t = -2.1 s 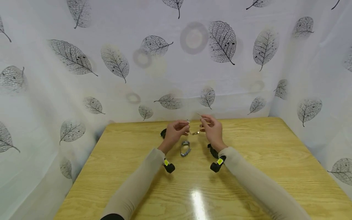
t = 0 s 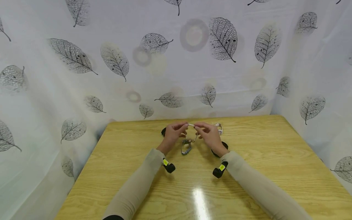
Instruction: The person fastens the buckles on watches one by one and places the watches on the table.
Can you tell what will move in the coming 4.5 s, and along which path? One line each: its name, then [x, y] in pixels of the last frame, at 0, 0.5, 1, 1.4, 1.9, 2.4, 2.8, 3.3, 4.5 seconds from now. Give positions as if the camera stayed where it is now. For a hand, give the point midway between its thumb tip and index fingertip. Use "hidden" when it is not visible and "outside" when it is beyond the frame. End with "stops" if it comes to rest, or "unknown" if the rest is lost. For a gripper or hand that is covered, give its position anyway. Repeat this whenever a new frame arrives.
right hand: [195, 126] [193, 127] [192, 128] [192, 129] [189, 130] [189, 132] [189, 133] [192, 126] [185, 122]

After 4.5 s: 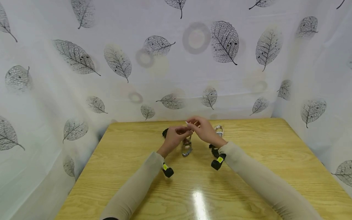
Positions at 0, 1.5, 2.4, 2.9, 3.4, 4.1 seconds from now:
right hand: [186, 123] [194, 123] [193, 125] stops

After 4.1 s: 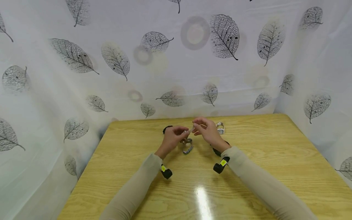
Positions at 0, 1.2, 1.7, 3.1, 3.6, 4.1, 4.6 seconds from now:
right hand: [193, 123] [191, 124] [191, 124] [191, 133] [188, 133] [190, 130] [189, 130]

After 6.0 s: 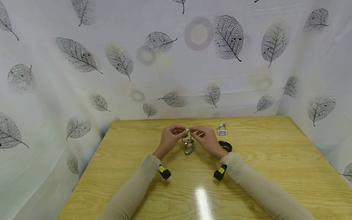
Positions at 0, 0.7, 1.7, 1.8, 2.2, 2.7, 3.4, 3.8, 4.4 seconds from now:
white-strap round watch: [187, 136] [188, 134] [190, 131] [190, 132] [191, 132] [193, 128] stops
right hand: [189, 132] [190, 129] [193, 130] [194, 130] [194, 130] [197, 126] stops

